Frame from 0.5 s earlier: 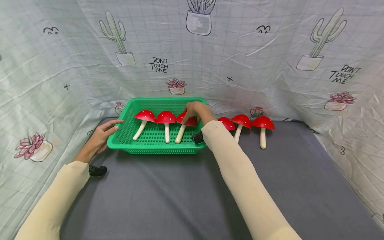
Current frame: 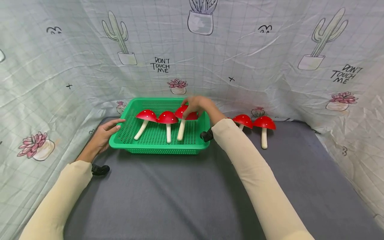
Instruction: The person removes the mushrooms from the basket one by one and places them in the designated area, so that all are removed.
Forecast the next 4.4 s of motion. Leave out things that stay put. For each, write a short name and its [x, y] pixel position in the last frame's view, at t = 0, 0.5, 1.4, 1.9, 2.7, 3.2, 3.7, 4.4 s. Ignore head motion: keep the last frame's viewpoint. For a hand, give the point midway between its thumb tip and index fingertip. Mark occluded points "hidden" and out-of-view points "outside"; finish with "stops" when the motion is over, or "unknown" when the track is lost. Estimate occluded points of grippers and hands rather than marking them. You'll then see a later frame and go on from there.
red-capped toy mushroom: [185, 118] [186, 113] [191, 109] [195, 107] [204, 114] [215, 119] [224, 130] [230, 153]
right hand: [180, 112] [182, 107] [187, 103] [189, 100] [196, 104] [207, 111] [218, 121] [223, 145]

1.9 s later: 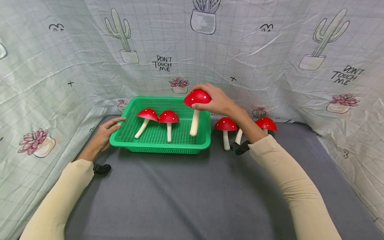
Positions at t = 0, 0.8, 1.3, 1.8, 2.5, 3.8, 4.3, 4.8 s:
red-capped toy mushroom: [197, 105] [206, 112] [216, 117] [225, 128] [231, 152] [226, 158] [229, 158] [225, 158]
right hand: [191, 98] [197, 103] [208, 110] [219, 120] [224, 144] [219, 150] [231, 149] [226, 151]

